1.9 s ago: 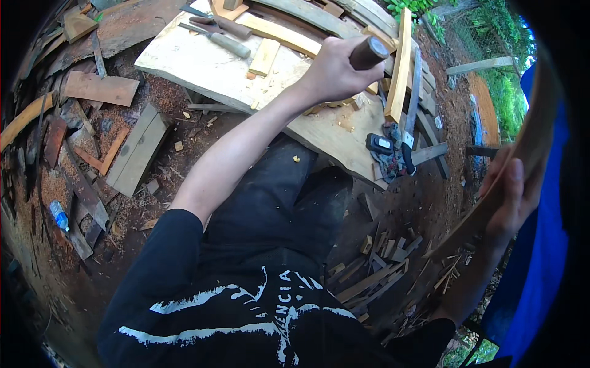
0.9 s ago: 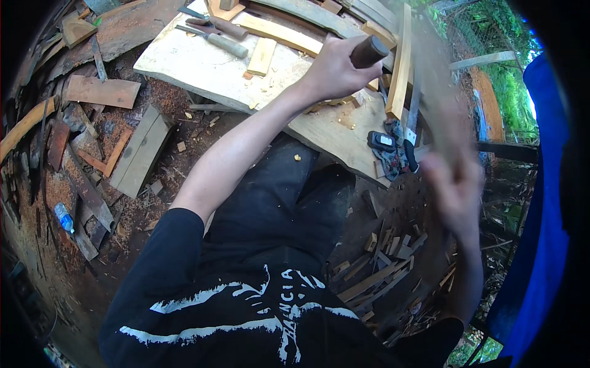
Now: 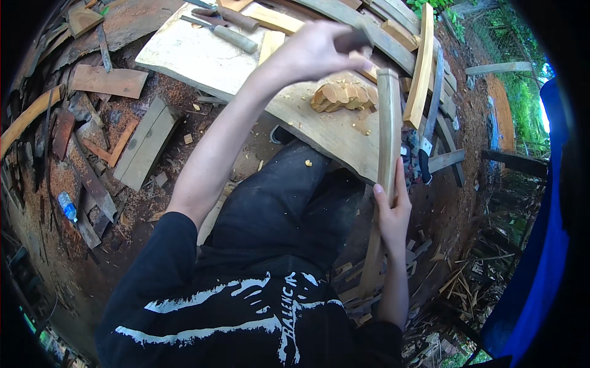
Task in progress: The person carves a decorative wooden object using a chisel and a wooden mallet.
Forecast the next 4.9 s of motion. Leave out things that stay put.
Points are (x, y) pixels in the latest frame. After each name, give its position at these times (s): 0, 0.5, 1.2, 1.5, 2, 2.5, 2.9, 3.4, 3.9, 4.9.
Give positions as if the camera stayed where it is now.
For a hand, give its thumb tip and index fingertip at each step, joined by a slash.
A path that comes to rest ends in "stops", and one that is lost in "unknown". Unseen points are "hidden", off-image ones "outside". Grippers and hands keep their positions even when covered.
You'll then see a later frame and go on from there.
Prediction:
chisel with dark wooden handle: (341, 44) (313, 86) (342, 66) (347, 76) (354, 75) (358, 77) (356, 77) (371, 65) (303, 47) (329, 44)
long curved wooden stick (mallet): (387, 175) (369, 195) (376, 193) (411, 185) (505, 208) (447, 174) (414, 164) (467, 178) (408, 176) (370, 169)
left hand: (365, 68)/(350, 56) (334, 104)/(327, 83) (379, 74)/(358, 82) (379, 88)/(357, 93) (378, 88)/(360, 90) (380, 87)/(362, 89) (387, 89)/(371, 88) (389, 77)/(376, 77) (340, 45)/(321, 57) (370, 58)/(343, 65)
right hand: (379, 187)/(403, 159) (360, 206)/(382, 180) (366, 208)/(390, 181) (398, 203)/(428, 174) (475, 228)/(515, 186) (440, 194)/(462, 143) (428, 202)/(449, 149) (448, 207)/(481, 172) (400, 193)/(424, 159) (362, 179)/(378, 147)

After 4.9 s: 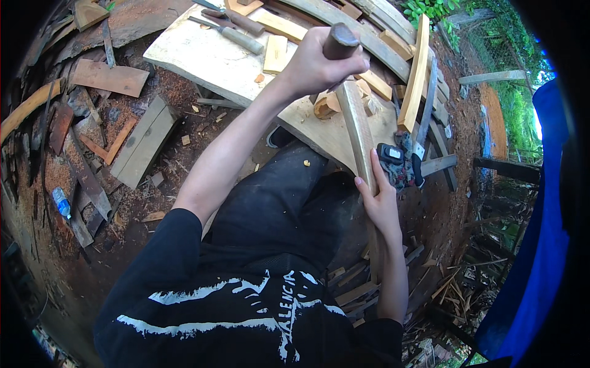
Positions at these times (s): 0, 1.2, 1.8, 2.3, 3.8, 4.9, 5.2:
chisel with dark wooden handle: (336, 51) (389, 69) (359, 58) (381, 57) (365, 68) (369, 62) (387, 72)
long curved wooden stick (mallet): (366, 170) (520, 186) (507, 178) (376, 165) (513, 171) (369, 159) (408, 151)
carved wooden ornament block: (336, 100) (338, 102) (338, 102) (346, 101) (353, 102) (359, 101) (374, 104)
left hand: (371, 64)/(347, 70) (408, 93)/(396, 85) (381, 77)/(363, 76) (406, 77)/(385, 75) (389, 83)/(374, 85) (398, 76)/(379, 80) (409, 85)/(393, 84)
right hand: (359, 180)/(374, 150) (510, 180)/(526, 159) (485, 188)/(514, 154) (371, 163)/(385, 137) (506, 165)/(528, 139) (363, 157)/(383, 133) (403, 152)/(420, 127)

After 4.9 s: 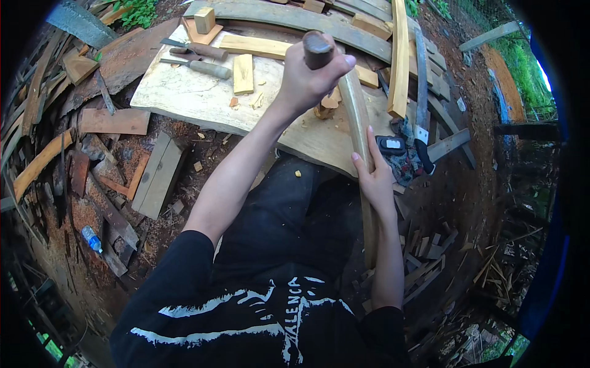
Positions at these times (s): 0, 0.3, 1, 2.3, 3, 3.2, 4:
chisel with dark wooden handle: (317, 57) (343, 60) (321, 66) (296, 112) (309, 54) (322, 51) (333, 53)
long curved wooden stick (mallet): (363, 156) (399, 139) (498, 163) (341, 178) stops
carved wooden ornament block: (327, 100) (323, 104) (323, 104) (312, 88) (328, 105) stops
left hand: (353, 61)/(336, 72) (373, 67)/(356, 71) (345, 70)/(331, 79) (318, 120)/(296, 103) (355, 49)/(332, 66) (366, 54)/(342, 68) (375, 63)/(351, 73)
right hand: (356, 156)/(372, 125) (393, 142)/(408, 110) (470, 178)/(504, 128) (336, 192)/(353, 165) stops

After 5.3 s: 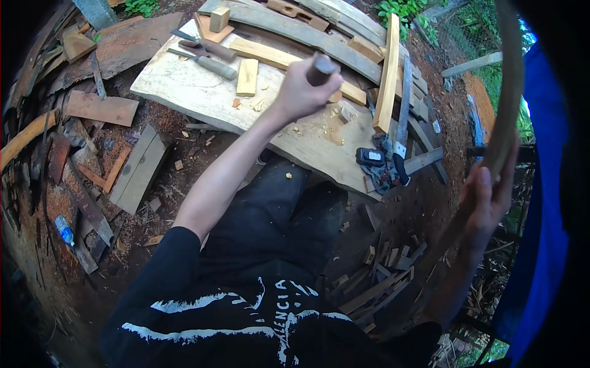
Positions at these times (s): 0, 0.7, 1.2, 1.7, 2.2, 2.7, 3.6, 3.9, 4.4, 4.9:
chisel with dark wooden handle: (319, 74) (289, 86) (309, 68) (278, 70) (318, 65) (332, 66) (356, 76) (360, 86) (303, 63) (309, 64)
long curved wooden stick (mallet): (493, 166) (362, 188) (343, 191) (340, 196) (340, 195) (341, 193) (502, 125) (477, 136) (475, 152) (358, 177)
carved wooden ornament block: (332, 97) (320, 108) (318, 107) (296, 105) stops
left hand: (341, 79)/(333, 82) (298, 96)/(309, 94) (335, 81)/(329, 76) (316, 64)/(296, 80) (353, 77)/(331, 81) (363, 87)/(337, 83) (376, 93)/(367, 89) (370, 104)/(363, 101) (331, 70)/(316, 78) (342, 73)/(325, 81)
right hand: (483, 162)/(512, 131) (357, 194)/(371, 171) (339, 199)/(353, 175) (335, 205)/(350, 178) (335, 205)/(350, 179) (338, 205)/(350, 180) (481, 147)/(494, 109) (470, 172)/(478, 143) (456, 176)/(478, 148) (355, 180)/(369, 155)

